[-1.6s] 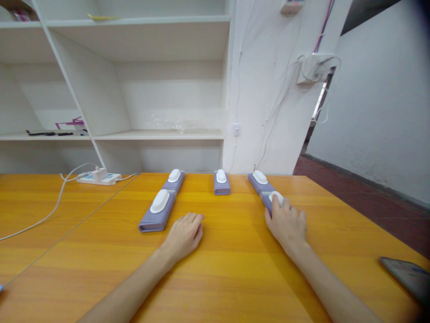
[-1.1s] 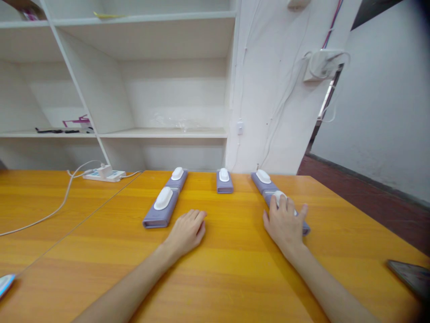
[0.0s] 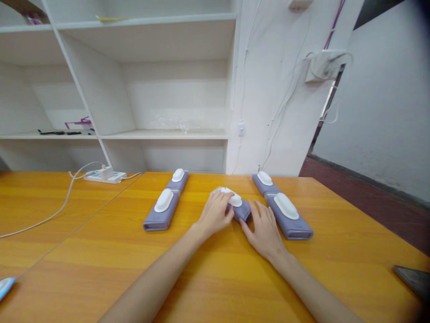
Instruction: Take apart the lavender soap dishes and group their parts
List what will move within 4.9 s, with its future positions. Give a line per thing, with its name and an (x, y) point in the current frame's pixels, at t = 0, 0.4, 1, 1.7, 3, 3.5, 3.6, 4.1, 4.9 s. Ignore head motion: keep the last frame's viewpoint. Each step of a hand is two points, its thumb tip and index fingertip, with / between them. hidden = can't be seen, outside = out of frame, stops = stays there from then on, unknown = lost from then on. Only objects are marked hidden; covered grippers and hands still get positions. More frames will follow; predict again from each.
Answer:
lavender soap dish body: (236, 207) (230, 211) (228, 218) (230, 222) (235, 212) (234, 212) stops
white oval brush: (232, 197) (229, 201) (227, 210) (229, 213) (234, 203) (233, 203) (233, 203) (231, 204) (229, 203)
clear plastic cap: hidden (211, 204) (207, 215) (208, 217) (196, 211) hidden hidden hidden (192, 204)
small white roller: hidden hidden (208, 215) (209, 217) (216, 208) (214, 210) stops
left hand: (233, 209)/(236, 196) (219, 219)/(216, 196) (219, 235)/(215, 203) (217, 235)/(213, 205) (207, 214)/(202, 207) (201, 212)/(201, 200) (203, 213)/(202, 201) (214, 223)/(213, 204) (219, 222)/(218, 202)
right hand: (245, 220)/(248, 203) (243, 220)/(244, 201) (235, 231)/(238, 204) (238, 234)/(238, 208) (245, 221)/(242, 201) (243, 221)/(243, 206) stops

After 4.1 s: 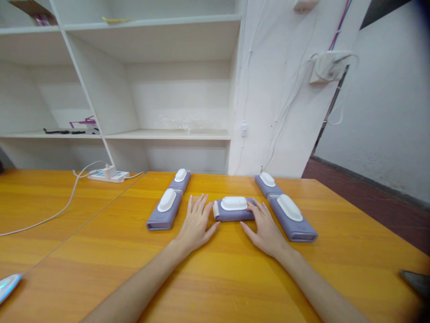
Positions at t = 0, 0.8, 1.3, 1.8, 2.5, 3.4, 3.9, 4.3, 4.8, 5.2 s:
lavender soap dish body: (236, 213) (234, 212) (232, 209) (240, 218) (226, 219) (227, 225) (226, 224) (226, 225) (235, 210) (236, 203)
white oval brush: (234, 204) (232, 203) (229, 201) (240, 211) (228, 210) (227, 216) (225, 214) (225, 215) (236, 203) (238, 195)
small white roller: (216, 209) (215, 210) (219, 219) (241, 237) (247, 220) (248, 227) (248, 222) (255, 216) stops
left hand: (217, 223)/(216, 204) (222, 222)/(221, 202) (229, 225)/(220, 204) (240, 246)/(240, 224) (231, 232)/(225, 204) (227, 241)/(222, 205) (226, 237)/(219, 205) (226, 237)/(219, 204) (231, 222)/(234, 199) (220, 214)/(222, 196)
right hand: (245, 222)/(246, 204) (245, 224)/(244, 205) (244, 222)/(243, 206) (245, 219)/(248, 208) (238, 230)/(243, 209) (238, 240)/(249, 225) (240, 233)/(250, 218) (256, 212)/(258, 204) (257, 216)/(258, 200) (256, 216)/(255, 202)

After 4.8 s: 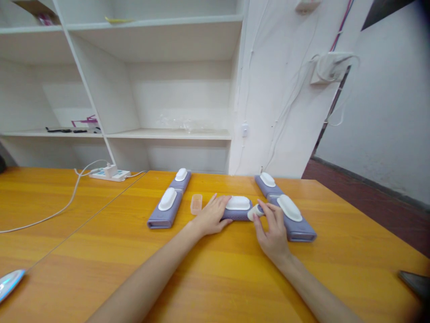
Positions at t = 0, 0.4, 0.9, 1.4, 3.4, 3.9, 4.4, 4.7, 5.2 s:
lavender soap dish body: (235, 210) (236, 203) (238, 203) (238, 203) (244, 202) (230, 200) (229, 204) (230, 204) (231, 210)
white oval brush: (236, 203) (238, 195) (240, 195) (240, 195) (245, 195) (231, 193) (229, 197) (229, 196) (230, 201)
clear plastic cap: (196, 204) (195, 204) (211, 215) (225, 232) (199, 192) stops
small white roller: (255, 212) (254, 213) (249, 218) (229, 225) (198, 193) stops
left hand: (231, 222)/(235, 198) (220, 213)/(222, 195) (209, 225)/(212, 206) (222, 242)/(225, 214) (234, 212)/(237, 198) (237, 218)/(230, 212) (231, 222)/(227, 214) (227, 218)/(224, 209) (234, 226)/(223, 202)
right hand: (257, 216)/(258, 200) (256, 216)/(255, 202) (250, 215)/(252, 208) (235, 225)/(236, 218) unknown

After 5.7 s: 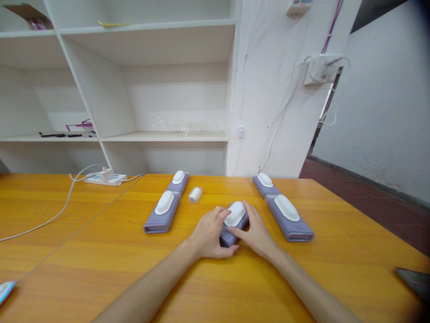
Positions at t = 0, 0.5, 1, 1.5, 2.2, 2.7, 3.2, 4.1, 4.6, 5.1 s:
lavender soap dish body: (234, 225) (232, 231) (229, 231) (233, 231) (229, 234) (230, 231) (227, 227) (233, 232) stops
left hand: (236, 250)/(233, 213) (235, 263)/(231, 205) (238, 257)/(229, 204) (233, 264)/(231, 204) (226, 267)/(230, 205) (229, 257)/(230, 204) (230, 257)/(226, 200) (234, 258)/(235, 205) (235, 259)/(233, 209) (238, 264)/(230, 205)
right hand: (231, 228)/(241, 201) (228, 232)/(238, 202) (232, 215)/(237, 195) (237, 211)/(239, 193) (238, 261)/(233, 204) (234, 255)/(229, 202) (231, 253)/(229, 201) (239, 256)/(235, 202) (240, 257)/(232, 205) (232, 227)/(231, 203)

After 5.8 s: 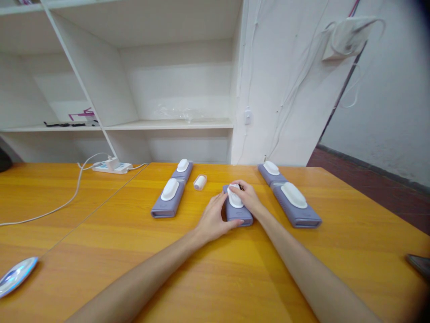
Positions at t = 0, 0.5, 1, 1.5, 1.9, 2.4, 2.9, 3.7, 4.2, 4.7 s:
lavender soap dish body: (237, 206) (239, 200) (236, 198) (236, 200) (236, 199) (236, 199) (231, 196) (232, 196) (235, 199) (230, 193)
white oval brush: (235, 196) (237, 191) (234, 189) (233, 190) (234, 189) (233, 190) (229, 187) (230, 187) (234, 190) (232, 185)
right hand: (230, 186)/(231, 185) (230, 185)/(229, 182) (227, 193)/(230, 176) (227, 194)/(235, 176) (229, 195)/(234, 175) (227, 188)/(228, 183) (222, 184)/(222, 182) (224, 187)/(222, 180) (229, 179)/(228, 176) (230, 180)/(235, 173)

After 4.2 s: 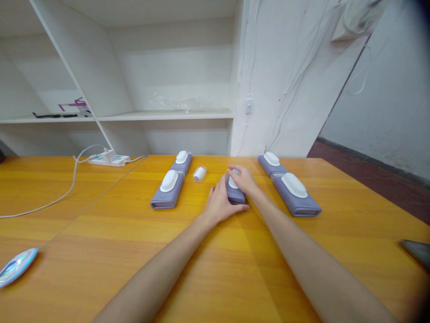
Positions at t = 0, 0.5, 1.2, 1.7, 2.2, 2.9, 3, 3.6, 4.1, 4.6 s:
lavender soap dish body: (234, 189) (230, 184) (229, 187) (232, 198) (230, 206) (230, 205) (228, 200) (229, 203) stops
white oval brush: (234, 180) (231, 176) (230, 180) (231, 191) (229, 196) (228, 193) (224, 189) (229, 197) stops
left hand: (246, 208)/(229, 175) (234, 199)/(220, 175) (226, 200)/(220, 178) (225, 199)/(223, 176) (232, 218)/(230, 178) (234, 211)/(226, 176) (234, 203)/(221, 175) (228, 207)/(234, 191) (227, 210)/(237, 188) (225, 211)/(233, 189)
right hand: (229, 170)/(228, 167) (229, 171)/(234, 164) (237, 183)/(239, 179) (236, 212)/(239, 190) (234, 213)/(235, 179) (234, 204)/(234, 177) (235, 198)/(236, 178) (237, 216)/(239, 183) (239, 216)/(240, 182) (240, 218)/(240, 182)

